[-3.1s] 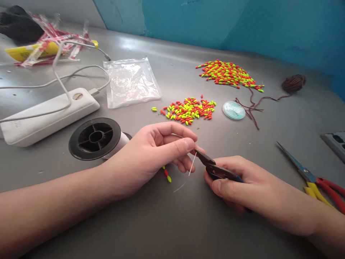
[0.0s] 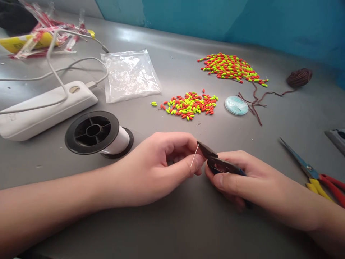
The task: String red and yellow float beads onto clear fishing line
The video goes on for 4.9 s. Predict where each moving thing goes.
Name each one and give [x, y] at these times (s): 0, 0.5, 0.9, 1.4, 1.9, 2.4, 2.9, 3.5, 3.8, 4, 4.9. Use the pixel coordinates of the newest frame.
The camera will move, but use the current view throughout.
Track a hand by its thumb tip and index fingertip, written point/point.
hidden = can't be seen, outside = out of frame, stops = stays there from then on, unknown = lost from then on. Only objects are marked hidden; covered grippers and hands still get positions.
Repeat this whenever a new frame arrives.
left hand: [213, 164]/[204, 172] [209, 163]/[205, 167] [203, 140]/[200, 146] [200, 133]/[200, 141] [202, 136]/[201, 143] [203, 138]/[201, 145] [201, 140]/[199, 144] [204, 145]/[201, 153] [205, 145]/[202, 151] [207, 153]/[200, 159] [200, 155]/[199, 165]
right hand: [205, 181]/[227, 189] [203, 182]/[226, 191] [203, 184]/[225, 192] [203, 187]/[227, 192] [202, 185]/[227, 192] [203, 185]/[226, 192] [204, 192]/[226, 192] [201, 185]/[227, 192] [202, 186]/[228, 192] [200, 185]/[227, 191] [203, 180]/[228, 191]

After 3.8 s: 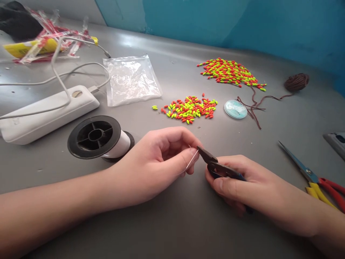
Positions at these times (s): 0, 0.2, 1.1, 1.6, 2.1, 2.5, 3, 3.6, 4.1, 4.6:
clear fishing line with threaded beads: [190, 163] [189, 164] [194, 166] [194, 166] [195, 167] [195, 169] [199, 154] [199, 155] [197, 167] [196, 169]
left hand: [205, 150]/[202, 156] [207, 158]/[200, 163] [200, 159]/[199, 169] [201, 153]/[198, 163] [202, 146]/[200, 138] [208, 152]/[206, 144] [211, 155]/[206, 147] [208, 156]/[205, 141] [199, 138]/[199, 135] [201, 142]/[201, 141]
right hand: [202, 191]/[228, 197] [200, 189]/[227, 196] [203, 184]/[228, 195] [203, 184]/[227, 195] [203, 186]/[224, 194] [204, 186]/[216, 195] [203, 184]/[216, 196] [202, 187]/[218, 195] [202, 187]/[225, 196] [201, 188]/[224, 197]

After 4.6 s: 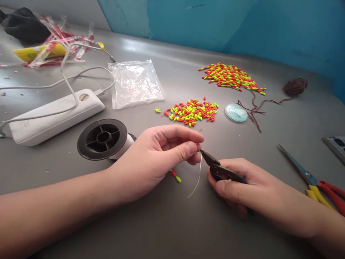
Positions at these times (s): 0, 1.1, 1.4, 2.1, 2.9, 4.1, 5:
blue-handled pliers: [220, 172] [219, 175] [216, 182] [216, 183] [217, 183] [216, 184] [221, 170]
clear fishing line with threaded beads: [200, 170] [198, 173] [193, 180] [192, 180] [192, 183] [189, 191] [201, 173]
left hand: [205, 145]/[204, 143] [200, 142]/[200, 138] [202, 149]/[206, 144] [208, 153]/[210, 148] [209, 156]/[214, 148] [208, 155]/[211, 148] [193, 158]/[197, 160]
right hand: [205, 189]/[227, 197] [211, 192]/[226, 199] [214, 195]/[216, 203] [214, 195]/[214, 200] [212, 196]/[214, 201] [214, 198]/[215, 199] [211, 181]/[226, 193]

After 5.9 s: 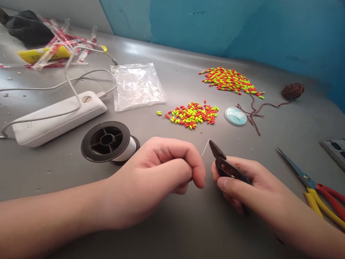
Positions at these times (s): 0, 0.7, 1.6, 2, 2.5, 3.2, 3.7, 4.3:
clear fishing line with threaded beads: [204, 152] [200, 169] [211, 183] [212, 188] [209, 186] hidden hidden [222, 158]
left hand: [193, 171]/[198, 191] [194, 191]/[211, 207] [193, 211]/[220, 226] [196, 220]/[217, 238] [203, 228]/[220, 233] [198, 211]/[212, 221] [193, 188]/[203, 205] [194, 166]/[231, 177]
right hand: [214, 177]/[218, 190] [205, 198]/[200, 209] [193, 206]/[190, 197] [190, 211]/[193, 203] [202, 177]/[207, 208] [198, 169]/[200, 182] [197, 149]/[198, 174] [240, 155]/[214, 172]

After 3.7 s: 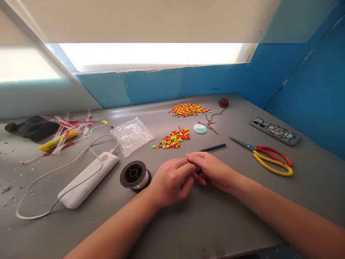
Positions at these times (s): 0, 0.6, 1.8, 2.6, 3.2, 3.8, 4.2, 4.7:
clear fishing line with threaded beads: hidden [193, 153] [189, 179] [194, 174] [195, 176] [194, 172] [194, 171] [196, 169]
left hand: [189, 175]/[197, 180] [184, 163]/[194, 157] [185, 156]/[180, 169] [189, 160]/[185, 168] [192, 163]/[187, 172] [193, 164]/[190, 168] [193, 163]/[192, 160] [197, 165]/[195, 163]
right hand: [184, 156]/[190, 169] [198, 148]/[196, 163] [194, 161]/[194, 169] [201, 161]/[209, 176] [200, 167]/[207, 179] [198, 164]/[201, 166] [197, 172]/[200, 176] [201, 162]/[198, 171]

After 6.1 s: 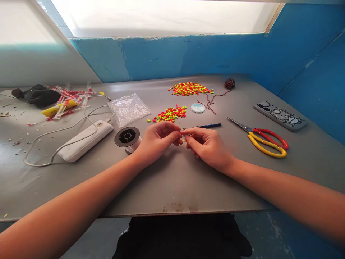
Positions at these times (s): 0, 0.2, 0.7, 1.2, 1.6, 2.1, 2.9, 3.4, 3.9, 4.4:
left hand: [184, 133]/[181, 132] [184, 133]/[182, 133] [184, 134]/[183, 133] [184, 133]/[182, 133] [183, 133]/[182, 132] [183, 133]/[182, 132] [184, 133]/[182, 134] [182, 134]/[182, 134] [187, 138]/[186, 138] [187, 143]/[187, 143]
right hand: [185, 139]/[180, 136] [186, 137]/[180, 135] [187, 137]/[180, 135] [187, 137]/[180, 135] [186, 138]/[179, 135] [187, 137]/[180, 135] [186, 138]/[179, 136] [186, 137]/[185, 139] [184, 140]/[185, 141] [184, 146]/[184, 147]

